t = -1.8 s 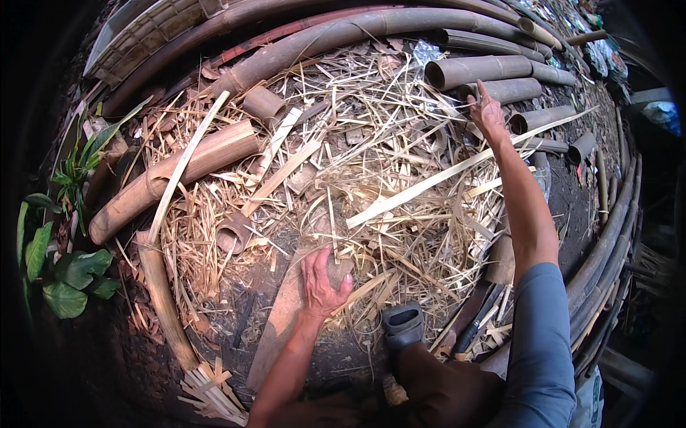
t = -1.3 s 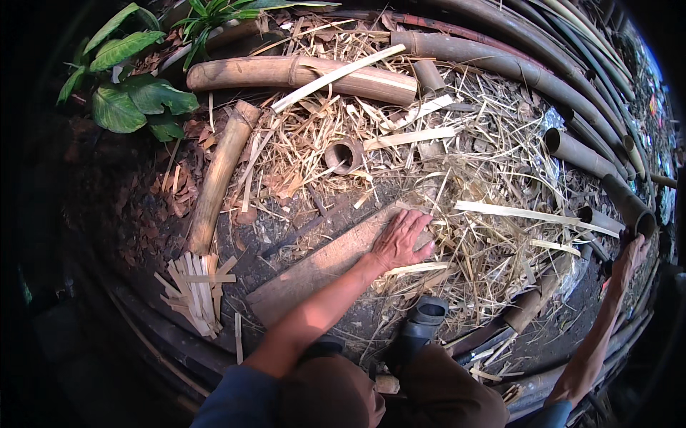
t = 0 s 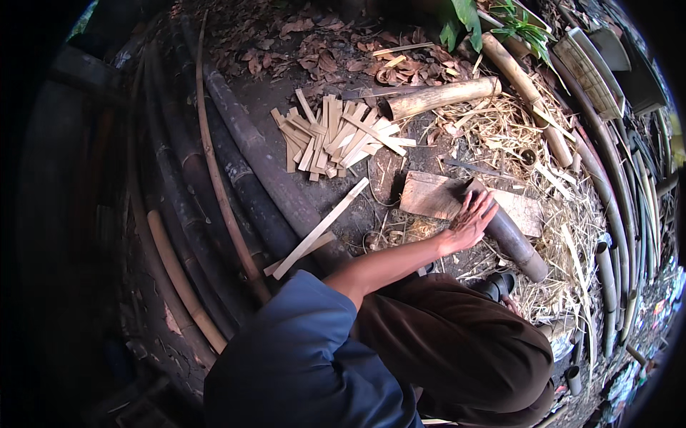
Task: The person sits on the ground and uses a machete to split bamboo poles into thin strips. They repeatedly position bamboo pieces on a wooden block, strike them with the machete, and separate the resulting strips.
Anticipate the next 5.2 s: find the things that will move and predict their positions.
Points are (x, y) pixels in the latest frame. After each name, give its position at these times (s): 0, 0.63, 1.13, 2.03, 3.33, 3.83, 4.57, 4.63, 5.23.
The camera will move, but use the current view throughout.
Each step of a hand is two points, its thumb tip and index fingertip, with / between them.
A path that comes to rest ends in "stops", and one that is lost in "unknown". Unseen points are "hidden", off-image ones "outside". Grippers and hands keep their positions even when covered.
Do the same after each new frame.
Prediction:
long dark brown bamboo tube: (507, 231) (502, 213) (502, 213) (502, 213) (508, 208) (503, 206) (472, 205) (464, 198) (485, 214)
flat pale bamboo measuring strip: (320, 228) (320, 228) (318, 218) (609, 230) (449, 412) (452, 411) (546, 338) (546, 312) (528, 261)
left hand: (483, 231)/(497, 205) (308, 202)/(302, 200) (318, 223)/(312, 219) (584, 226)/(589, 211) (504, 287)/(514, 287) (504, 290)/(512, 291) (466, 219)/(492, 197) (456, 207)/(485, 183) (475, 221)/(495, 197)
right hand: (508, 302)/(502, 295) (353, 257)/(352, 250) (353, 256)/(352, 249) (569, 278)/(578, 268) (432, 424)/(431, 422) (432, 425)/(431, 422) (522, 340)/(521, 336) (527, 321)/(525, 317) (517, 261)/(515, 260)

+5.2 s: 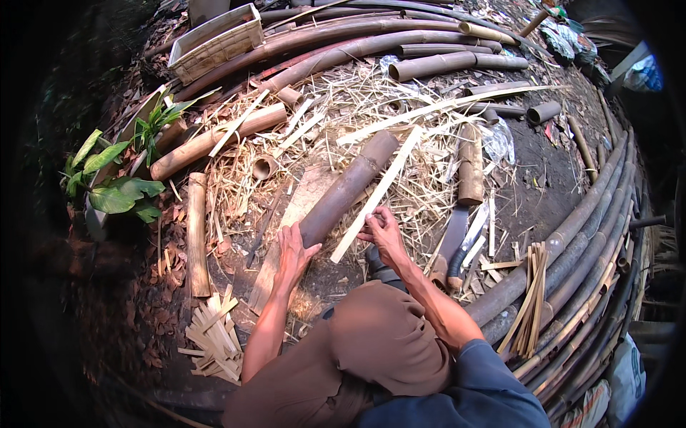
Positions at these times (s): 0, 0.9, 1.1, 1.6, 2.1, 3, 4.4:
long dark brown bamboo tube: (346, 189) (332, 201) (331, 201) (332, 201) (330, 200) (338, 170) (292, 226)
flat pale bamboo measuring strip: (377, 195) (341, 203) (340, 204) (343, 200) (342, 201) (424, 179) (420, 160)
short tan bamboo tube: (469, 164) (469, 164) (469, 164) (469, 164) (469, 164) (469, 164) (392, 129)
left hand: (316, 249)/(296, 223) (296, 259)/(277, 238) (295, 260)/(276, 238) (298, 261)/(278, 238) (292, 258)/(278, 240) (328, 252)/(307, 223) (256, 227)/(271, 218)
right hand: (368, 215)/(368, 214) (333, 221)/(333, 222) (332, 219)/(332, 220) (333, 215)/(333, 218) (334, 214)/(337, 217) (420, 217)/(421, 208) (414, 148)/(402, 153)

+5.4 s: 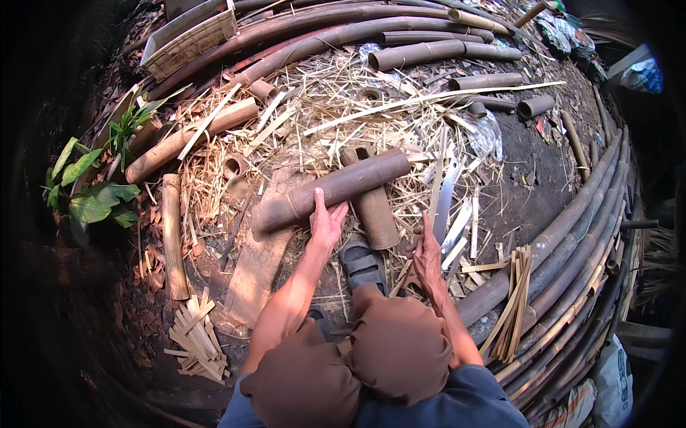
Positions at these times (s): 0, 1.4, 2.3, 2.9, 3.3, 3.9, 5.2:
flat pale bamboo measuring strip: (436, 187) (326, 184) (363, 166) (332, 188) (335, 190) (336, 178) (326, 174)
hand saw: (445, 209) (445, 209) (445, 209) (445, 209) (445, 209) (439, 234) (447, 190)
long thin bamboo strip: (431, 97) (431, 97) (431, 97) (431, 97) (434, 102) (454, 106) (454, 106)
left hand: (313, 188)/(326, 194) (252, 210)/(245, 213) (392, 173)/(375, 140) (382, 191)/(371, 154) (380, 190)/(373, 157) (376, 184)/(373, 149) (379, 187)/(372, 148)
right hand: (418, 238)/(428, 213) (348, 185)/(341, 167) (344, 187)/(339, 173) (412, 135)/(408, 122) (410, 108)/(398, 105) (408, 301)/(411, 287) (461, 273)/(463, 265)

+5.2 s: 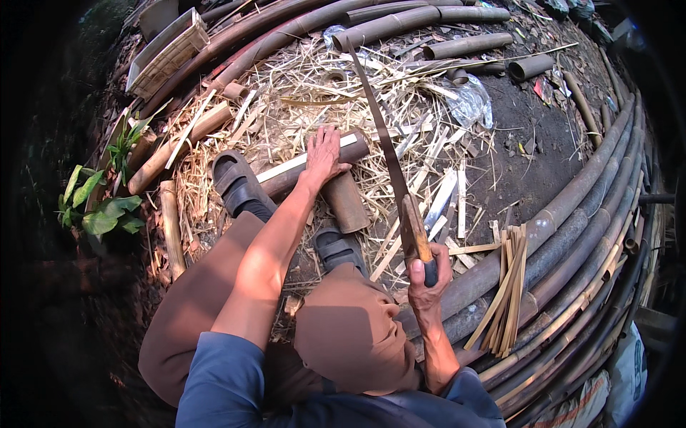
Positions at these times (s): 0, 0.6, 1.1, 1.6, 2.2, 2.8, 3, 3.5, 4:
flat pale bamboo measuring strip: (297, 162) (304, 163) (300, 162) (285, 170) (289, 173) (291, 171) (295, 168) (303, 168) (302, 168)
hand saw: (391, 166) (373, 161) (406, 164) (392, 158) (392, 158) (392, 158) (392, 158) (392, 158) (392, 166)
left hand: (352, 169)/(341, 130) (366, 166)/(344, 127) (364, 157)/(350, 122) (309, 134)/(298, 120) (239, 200)/(237, 202) (359, 145)/(338, 130) (374, 157)/(345, 138) (381, 157)/(350, 141) (362, 168)/(339, 130)
right hand: (417, 258)/(425, 249) (393, 209)/(400, 188) (409, 210)/(420, 191) (337, 165)/(332, 148) (343, 163)/(334, 146) (339, 170)/(338, 146) (337, 168)/(338, 145) (342, 176)/(343, 153) (388, 245)/(390, 227)

